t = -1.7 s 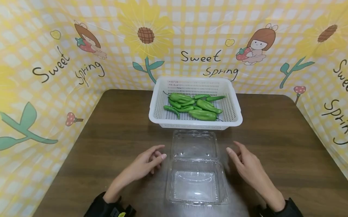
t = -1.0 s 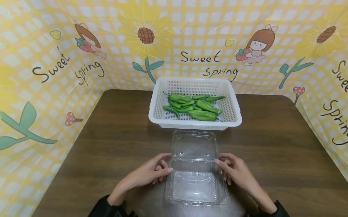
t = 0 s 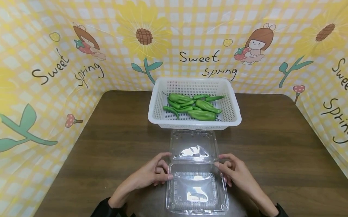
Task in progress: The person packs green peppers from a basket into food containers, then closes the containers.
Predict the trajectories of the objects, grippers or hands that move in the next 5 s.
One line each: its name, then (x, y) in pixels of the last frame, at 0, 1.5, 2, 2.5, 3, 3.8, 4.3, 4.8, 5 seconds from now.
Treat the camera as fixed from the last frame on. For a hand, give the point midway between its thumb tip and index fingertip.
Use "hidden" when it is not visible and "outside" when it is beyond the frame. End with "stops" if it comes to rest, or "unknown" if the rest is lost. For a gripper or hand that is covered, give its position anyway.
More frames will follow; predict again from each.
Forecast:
clear plastic clamshell container: (196, 172) (195, 175) (195, 174) (194, 173) (191, 168) (186, 163) (182, 160) (177, 158) (176, 157)
left hand: (167, 164) (167, 166) (168, 166) (169, 164) (166, 159) (161, 155) (158, 154) (154, 152) (153, 151)
right hand: (210, 160) (210, 167) (210, 166) (209, 164) (205, 158) (199, 154) (196, 152) (191, 149) (190, 148)

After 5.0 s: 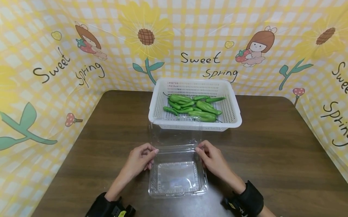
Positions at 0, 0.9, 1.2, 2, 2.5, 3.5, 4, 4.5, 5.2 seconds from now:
clear plastic clamshell container: (176, 158) (170, 157) (168, 156) (161, 154) (157, 153) (152, 151) stops
left hand: (153, 152) (147, 150) (145, 148) (138, 148) (135, 147) (129, 146) stops
right hand: (190, 149) (184, 147) (182, 146) (175, 142) (171, 141) (165, 138) (167, 137) (179, 123) (181, 97)

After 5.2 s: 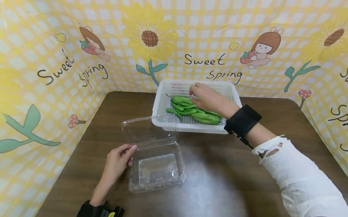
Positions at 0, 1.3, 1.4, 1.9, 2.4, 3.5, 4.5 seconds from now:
right hand: (184, 98) (183, 106) (182, 107) (181, 109) (180, 111) (180, 111) (184, 110)

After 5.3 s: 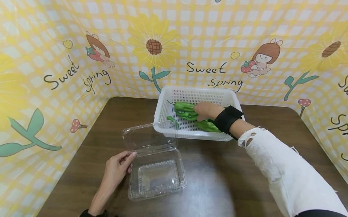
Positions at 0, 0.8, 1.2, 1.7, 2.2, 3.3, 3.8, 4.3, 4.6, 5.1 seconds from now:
pair of slender green peppers: (191, 112) (195, 111) (198, 110) (201, 110) (203, 112) (210, 115) (210, 121) (207, 127) (203, 134) (193, 143)
right hand: (193, 118) (194, 114) (195, 113) (197, 111) (199, 114) (204, 116) (207, 122) (204, 129) (200, 135) (191, 145)

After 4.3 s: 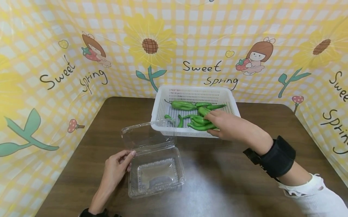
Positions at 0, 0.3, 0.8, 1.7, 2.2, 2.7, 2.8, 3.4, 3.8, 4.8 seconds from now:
pair of slender green peppers: (203, 125) (199, 131) (189, 141) (165, 154) (156, 163) (153, 169) stops
right hand: (200, 126) (196, 133) (188, 142) (167, 156) (158, 163) (154, 168) (154, 169) (154, 169) (154, 168) (154, 166)

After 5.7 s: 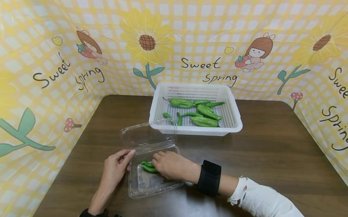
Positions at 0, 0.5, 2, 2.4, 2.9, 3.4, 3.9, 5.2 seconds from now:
right hand: (152, 165) (152, 167) (164, 150) (180, 127) (182, 112) (178, 104) (175, 104) (168, 112)

